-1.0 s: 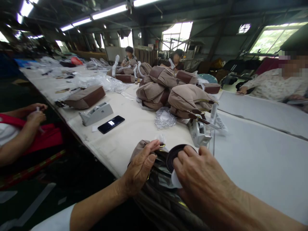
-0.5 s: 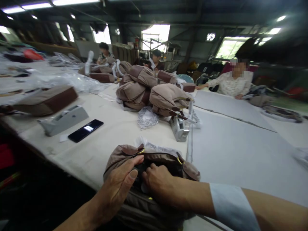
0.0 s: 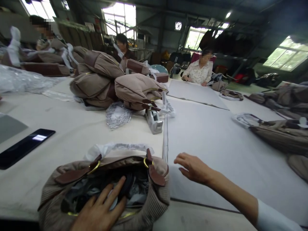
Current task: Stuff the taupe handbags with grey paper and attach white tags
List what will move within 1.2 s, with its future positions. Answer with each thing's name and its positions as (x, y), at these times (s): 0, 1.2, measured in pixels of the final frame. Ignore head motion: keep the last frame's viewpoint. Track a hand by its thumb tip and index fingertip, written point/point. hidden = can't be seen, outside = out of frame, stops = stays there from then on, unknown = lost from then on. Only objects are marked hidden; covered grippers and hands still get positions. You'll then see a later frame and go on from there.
taupe handbag with white-wrapped handle: (106, 196) (99, 163)
coiled dark brown strap: (123, 187) (107, 155)
large grey paper sheet: (226, 151) (218, 152)
left hand: (102, 201)/(124, 192) (178, 187)/(181, 185)
right hand: (180, 167)/(174, 165) (199, 183)/(198, 185)

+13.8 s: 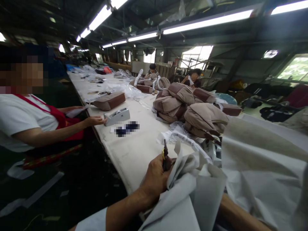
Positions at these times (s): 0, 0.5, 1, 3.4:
taupe handbag with white-wrapped handle: (169, 176) (184, 190) (187, 200) (170, 195)
large grey paper sheet: (243, 176) (246, 174) (257, 177) (270, 174)
left hand: (175, 165)/(173, 167) (165, 168)/(167, 164) (160, 165)/(162, 163) (156, 160)/(155, 161)
right hand: (200, 176)/(198, 160) (181, 193)/(171, 192) (173, 182)/(169, 179) (154, 182)/(154, 181)

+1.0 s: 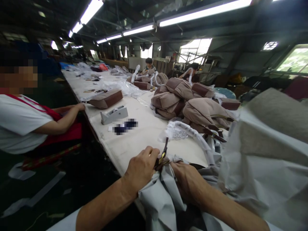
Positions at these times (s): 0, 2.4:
taupe handbag with white-wrapped handle: (185, 196) (168, 192)
large grey paper sheet: (255, 170) (268, 167)
left hand: (158, 162)/(159, 160) (153, 157)/(152, 158)
right hand: (171, 179)/(167, 175) (152, 179)/(152, 178)

